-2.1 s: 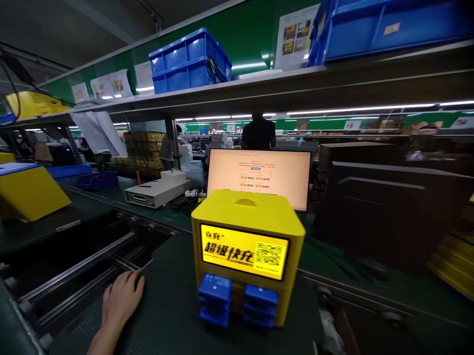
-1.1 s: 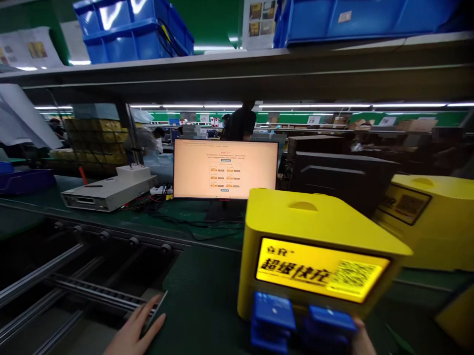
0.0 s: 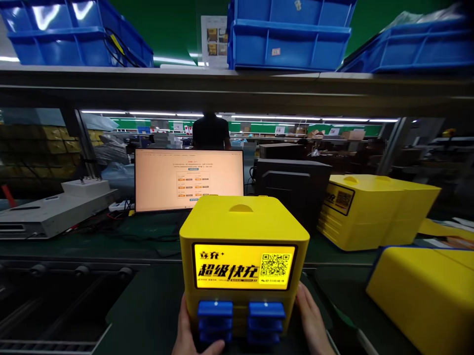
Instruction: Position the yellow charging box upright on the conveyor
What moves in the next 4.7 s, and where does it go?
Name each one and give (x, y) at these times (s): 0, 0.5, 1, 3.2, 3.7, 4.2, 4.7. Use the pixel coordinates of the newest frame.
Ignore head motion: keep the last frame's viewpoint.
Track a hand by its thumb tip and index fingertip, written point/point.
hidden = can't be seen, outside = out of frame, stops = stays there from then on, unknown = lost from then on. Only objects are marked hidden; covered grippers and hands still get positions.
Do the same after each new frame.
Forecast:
yellow charging box with lit sign and blue power banks: (243, 266) (249, 266) (256, 266) (265, 260) (266, 265) (261, 266) (252, 265)

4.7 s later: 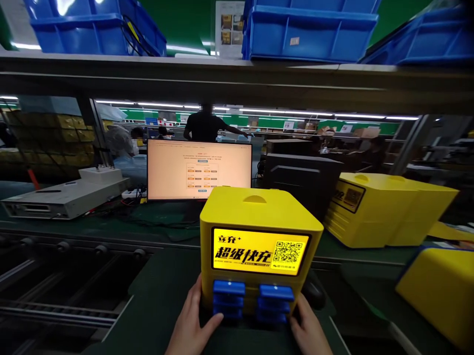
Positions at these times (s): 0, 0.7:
left hand: (214, 307)/(199, 277) (140, 311)/(136, 294)
right hand: (293, 313)/(287, 288) (301, 287)/(304, 273)

